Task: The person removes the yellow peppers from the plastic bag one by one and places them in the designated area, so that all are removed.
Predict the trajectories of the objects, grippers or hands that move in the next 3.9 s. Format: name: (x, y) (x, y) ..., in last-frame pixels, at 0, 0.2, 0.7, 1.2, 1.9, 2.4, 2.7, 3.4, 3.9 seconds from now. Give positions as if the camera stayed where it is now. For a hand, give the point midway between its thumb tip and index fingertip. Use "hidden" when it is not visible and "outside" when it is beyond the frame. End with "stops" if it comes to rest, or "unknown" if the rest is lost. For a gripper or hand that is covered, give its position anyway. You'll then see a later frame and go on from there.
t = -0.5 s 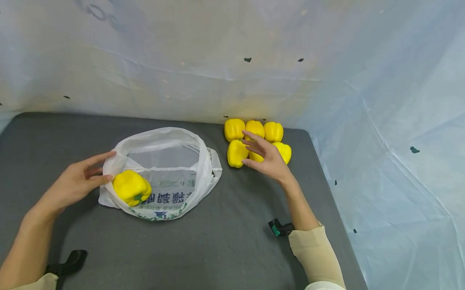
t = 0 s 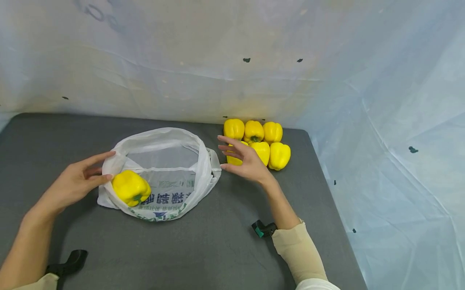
yellow bell pepper: (131, 188) (131, 188) (131, 188) (131, 188) (131, 188) (130, 187) (130, 187) (143, 181) (156, 175)
right hand: (217, 153) (209, 155) (187, 165) (163, 174) (135, 181) (125, 184) (124, 185) (139, 179) (152, 172)

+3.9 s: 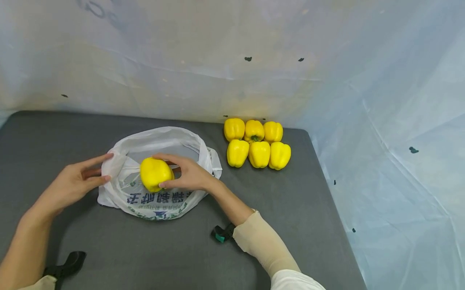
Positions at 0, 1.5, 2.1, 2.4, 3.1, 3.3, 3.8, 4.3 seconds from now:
yellow bell pepper: (156, 174) (202, 167) (216, 170) (222, 173) (234, 178) (237, 178) (246, 181) (248, 180)
right hand: (152, 172) (201, 166) (216, 169) (223, 171) (234, 177) (238, 179) (246, 180) (249, 179)

